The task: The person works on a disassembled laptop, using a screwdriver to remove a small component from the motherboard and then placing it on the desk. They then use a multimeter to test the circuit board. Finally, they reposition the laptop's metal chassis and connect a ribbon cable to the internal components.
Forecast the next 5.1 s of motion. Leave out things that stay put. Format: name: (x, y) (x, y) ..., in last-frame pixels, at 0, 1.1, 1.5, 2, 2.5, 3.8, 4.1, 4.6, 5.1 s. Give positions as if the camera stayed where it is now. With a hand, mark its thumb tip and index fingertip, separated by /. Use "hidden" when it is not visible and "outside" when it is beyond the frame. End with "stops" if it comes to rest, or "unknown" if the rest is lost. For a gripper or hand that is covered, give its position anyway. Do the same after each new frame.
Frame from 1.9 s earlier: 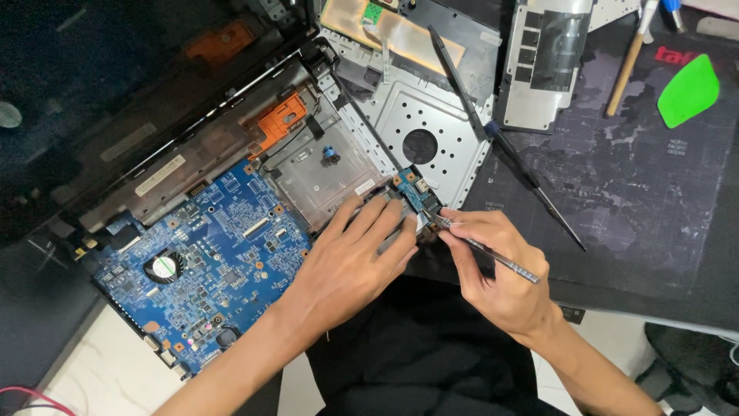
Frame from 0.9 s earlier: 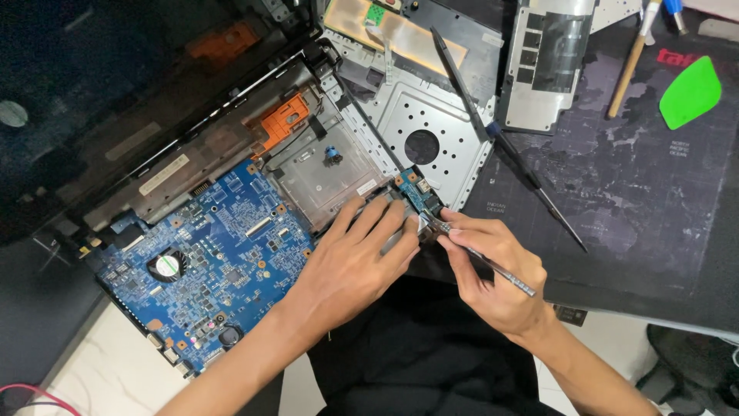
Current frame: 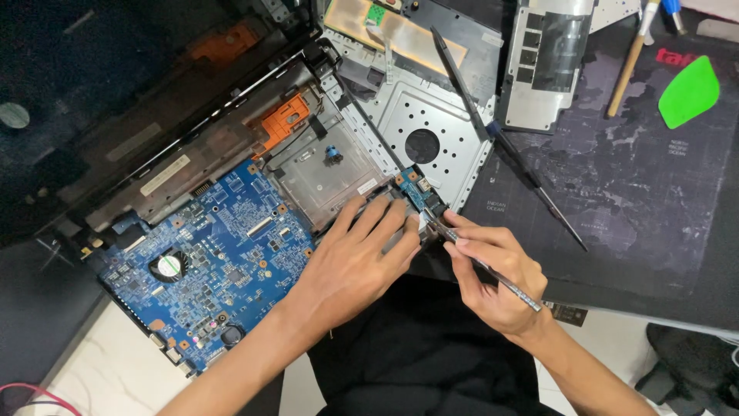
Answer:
metal tweezers: (484, 265) (486, 266) (483, 276) (489, 275) (546, 204) (446, 196) stops
black screwdriver with blue cap: (533, 183) (533, 183) (533, 183) (533, 183) (533, 183) (478, 193) (447, 165) (189, 237) (143, 273)
opened laptop with blue motherboard: (212, 193) (212, 193) (212, 193) (212, 193) (212, 193) (212, 193) (212, 193) (207, 162) (193, 170)
left hand: (406, 257)/(413, 220) (407, 258)/(415, 222) (409, 264)/(419, 206) (413, 254)/(419, 210) (408, 267)/(415, 215) (224, 289)/(203, 231) (51, 303)/(19, 262) (42, 275)/(24, 301) (57, 273)/(47, 263)
right hand: (449, 243)/(467, 238) (450, 244)/(471, 241) (447, 250)/(467, 247) (449, 252)/(469, 248) (563, 215)/(553, 199) (490, 182)/(501, 151) (482, 119)/(495, 87) (260, 210)/(265, 179) (237, 238)/(191, 205)

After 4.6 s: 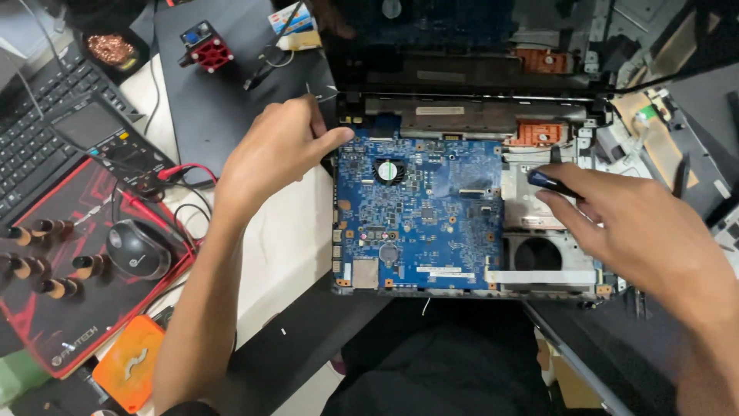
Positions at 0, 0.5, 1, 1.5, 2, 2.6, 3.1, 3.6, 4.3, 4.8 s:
black screwdriver with blue cap: (562, 188) (479, 187) (732, 247) outside outside outside hidden hidden hidden hidden
opened laptop with blue motherboard: (464, 133) (453, 132) (462, 136) (462, 136) (462, 136) (462, 136) (469, 150) (453, 152) (457, 158) (449, 160)
left hand: (348, 135)/(315, 143) (355, 140)/(335, 127) (358, 147)/(310, 169) (492, 216)/(467, 190) (588, 261)/(569, 244) (395, 160)/(386, 147) (348, 220)/(346, 193) (327, 246)/(321, 216) (336, 260)/(321, 227) (341, 263)/(310, 233)
right hand: (541, 198)/(556, 179) (491, 205)/(467, 158) (662, 248)/(701, 251) outside outside (665, 190)/(690, 148) (669, 112)/(670, 90) (671, 85)/(675, 69) (650, 89)/(661, 82) (629, 95)/(646, 90)

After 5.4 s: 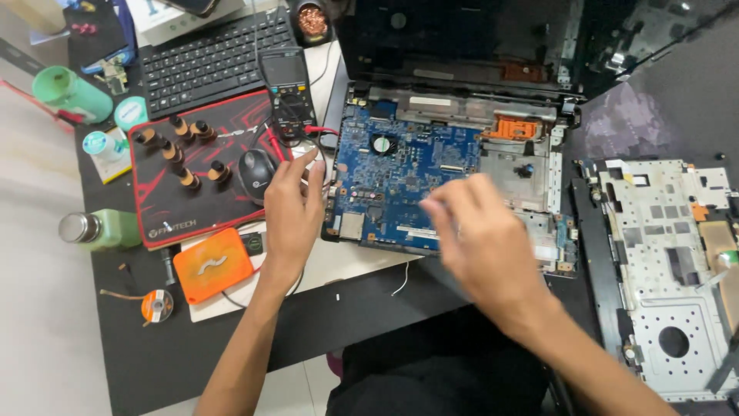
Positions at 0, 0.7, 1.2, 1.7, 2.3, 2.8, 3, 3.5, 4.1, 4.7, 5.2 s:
black computer mouse: (259, 177) (277, 162) (269, 159) (263, 163) (262, 154) (262, 157) (263, 157) (263, 156) (265, 155) (296, 185) (296, 185)
left hand: (319, 164)/(314, 150) (186, 153)/(198, 148) (188, 151)/(199, 146) (183, 152)/(196, 150) (195, 147)/(207, 146) (198, 151)/(210, 148) (197, 151)/(210, 150) (201, 149)/(211, 146) (205, 149)/(218, 147) (298, 152)/(304, 150) (561, 255)/(574, 253)
right hand: (429, 207)/(438, 203) (251, 184)/(251, 145) (248, 185)/(249, 145) (242, 182)/(239, 142) (248, 178)/(239, 137) (248, 180)/(241, 142) (248, 180)/(239, 141) (247, 179)/(241, 135) (252, 181)/(245, 140) (420, 229)/(420, 214) outside

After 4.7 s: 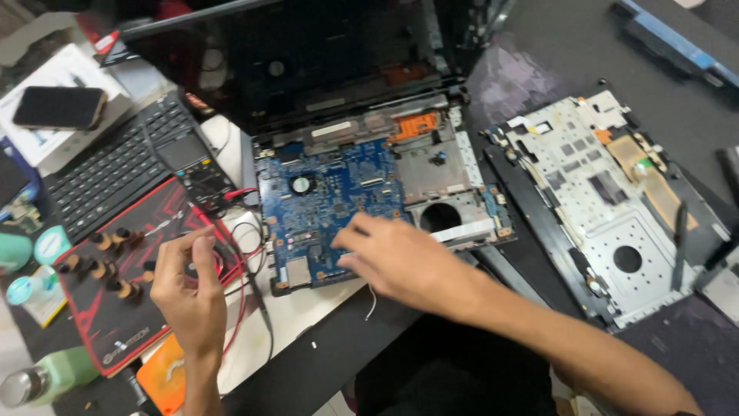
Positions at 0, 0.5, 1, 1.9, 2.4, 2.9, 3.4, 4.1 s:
short white touchpad ribbon cable: (636, 194) (636, 194) (636, 194) (636, 184) (647, 177) (647, 179) stops
left hand: (200, 238)/(209, 232) (475, 240)/(486, 233) (675, 220)/(685, 202) (628, 184)/(682, 162) (676, 175)/(722, 166) (693, 178)/(715, 175) (689, 179)/(703, 178) (673, 154)/(694, 156)
right hand: (344, 266)/(341, 250) (686, 188)/(699, 173) outside outside outside outside outside outside

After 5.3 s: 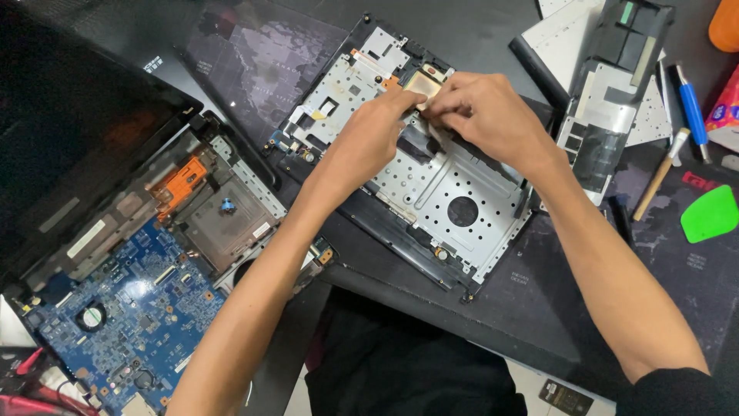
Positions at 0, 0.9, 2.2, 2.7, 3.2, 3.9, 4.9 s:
left hand: (398, 125)/(421, 94) (383, 149)/(418, 126) (414, 173)/(427, 138) (407, 176)/(428, 140) (383, 179)/(421, 145) (392, 175)/(419, 145) (400, 151)/(417, 122)
right hand: (440, 118)/(428, 109) (464, 123)/(426, 123) (455, 124)/(427, 123) (455, 120)/(427, 118) (456, 112)/(428, 102) (472, 97)/(440, 81) (464, 114)/(441, 100)

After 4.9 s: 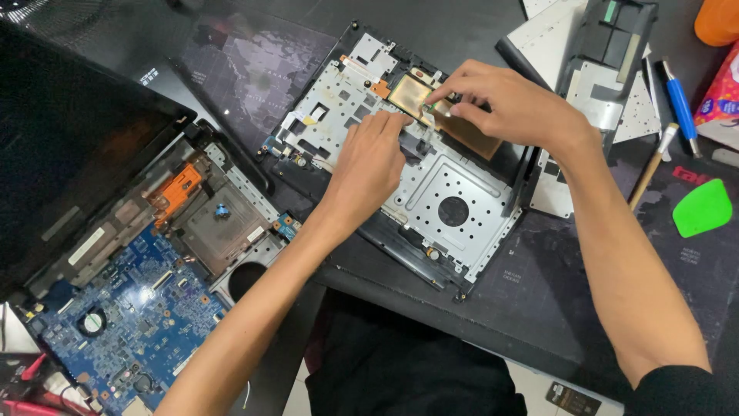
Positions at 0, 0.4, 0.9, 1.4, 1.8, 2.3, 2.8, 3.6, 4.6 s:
left hand: (392, 151)/(408, 121) (390, 149)/(426, 113) (398, 156)/(427, 116) (386, 154)/(418, 114) (391, 152)/(420, 120) (385, 153)/(414, 126) (389, 164)/(414, 149) (390, 163)/(416, 142) (388, 161)/(419, 132)
right hand: (455, 112)/(432, 99) (452, 115)/(439, 103) (453, 114)/(440, 104) (451, 116)/(437, 109) (444, 121)/(434, 109) (427, 141)/(441, 102) (434, 126)/(440, 117) (431, 133)/(438, 123) (429, 125)/(438, 116)

